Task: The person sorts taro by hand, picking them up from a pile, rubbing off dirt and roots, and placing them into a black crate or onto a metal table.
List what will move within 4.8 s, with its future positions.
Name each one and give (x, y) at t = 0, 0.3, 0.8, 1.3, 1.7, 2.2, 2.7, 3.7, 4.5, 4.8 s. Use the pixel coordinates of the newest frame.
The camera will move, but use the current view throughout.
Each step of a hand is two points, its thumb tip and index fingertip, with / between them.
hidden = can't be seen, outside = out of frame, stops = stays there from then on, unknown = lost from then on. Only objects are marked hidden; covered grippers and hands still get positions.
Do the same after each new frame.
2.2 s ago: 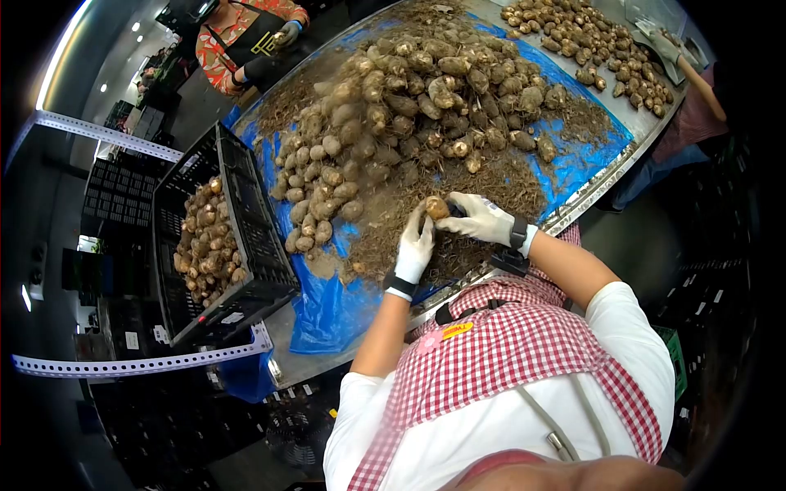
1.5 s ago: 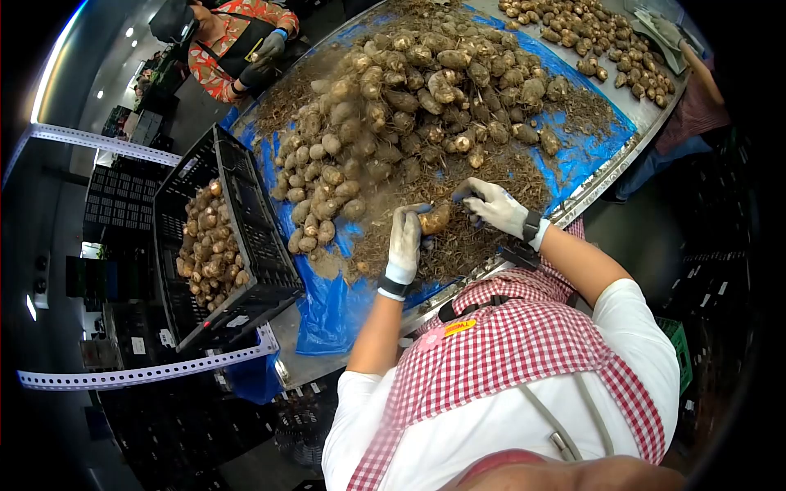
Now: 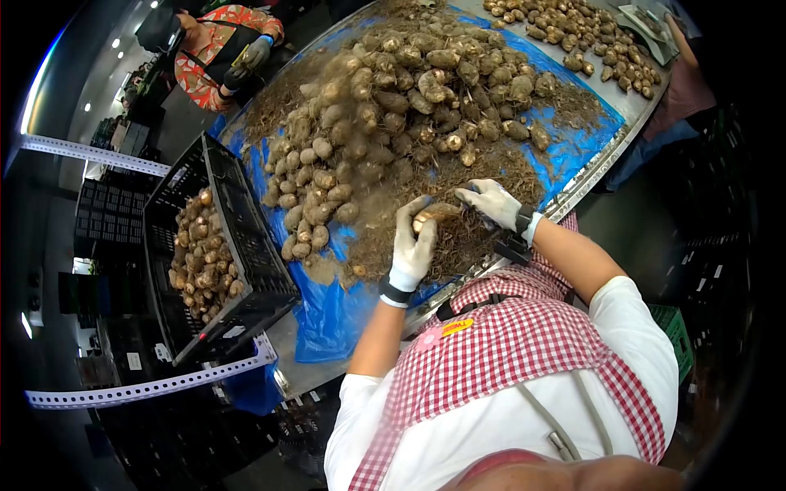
elongated brown taro: (435, 216) (434, 213) (430, 220) (445, 206) (392, 186) (327, 164) stops
brown taro with pale tip: hidden hidden hidden hidden hidden (369, 164) (377, 174) (397, 196) (402, 200) (387, 211)
left hand: (430, 220)/(424, 203) (425, 213)/(424, 203) (414, 211)/(435, 219) (450, 216)/(442, 190) (344, 156)/(336, 149) (349, 154)/(375, 152) (396, 190)/(395, 191) (398, 207)/(383, 181) (374, 204)/(404, 187) (362, 206)/(400, 195)
right hand: (456, 194)/(466, 202) (446, 218)/(452, 219) (447, 209)/(453, 206) (462, 187)/(451, 192) (547, 59)/(539, 65) (417, 122)/(413, 128) (411, 196)/(409, 199) (398, 209)/(392, 197) (405, 218)/(416, 206) (422, 209)/(430, 207)

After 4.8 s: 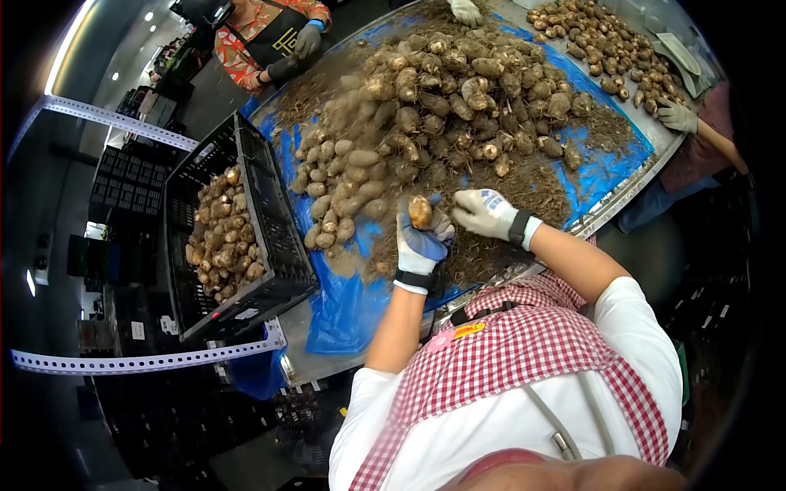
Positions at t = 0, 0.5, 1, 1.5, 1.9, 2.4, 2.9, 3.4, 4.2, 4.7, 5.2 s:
brown taro with pale tip: (420, 212) (431, 207) (439, 208) (436, 205) (428, 210) (431, 217) (442, 220) (450, 223) (452, 218) (445, 225) (443, 220)
left hand: (397, 204)/(434, 198) (408, 209)/(430, 193) (414, 204)/(432, 198) (438, 208)/(428, 189) (420, 219)/(421, 191) (426, 217)/(423, 196) (440, 225)/(432, 199) (447, 232)/(435, 210) (461, 232)/(443, 202) (455, 234)/(431, 204) (442, 229)/(431, 207)
right hand: (455, 214)/(463, 213) (446, 220)/(459, 218) (445, 223)/(462, 211) (445, 228)/(459, 228) (457, 216)/(467, 213) (461, 199)/(468, 206) (459, 198)/(467, 200) (460, 198)/(465, 199) (463, 193)/(465, 192) (467, 200)/(471, 200) (466, 207)/(471, 204)

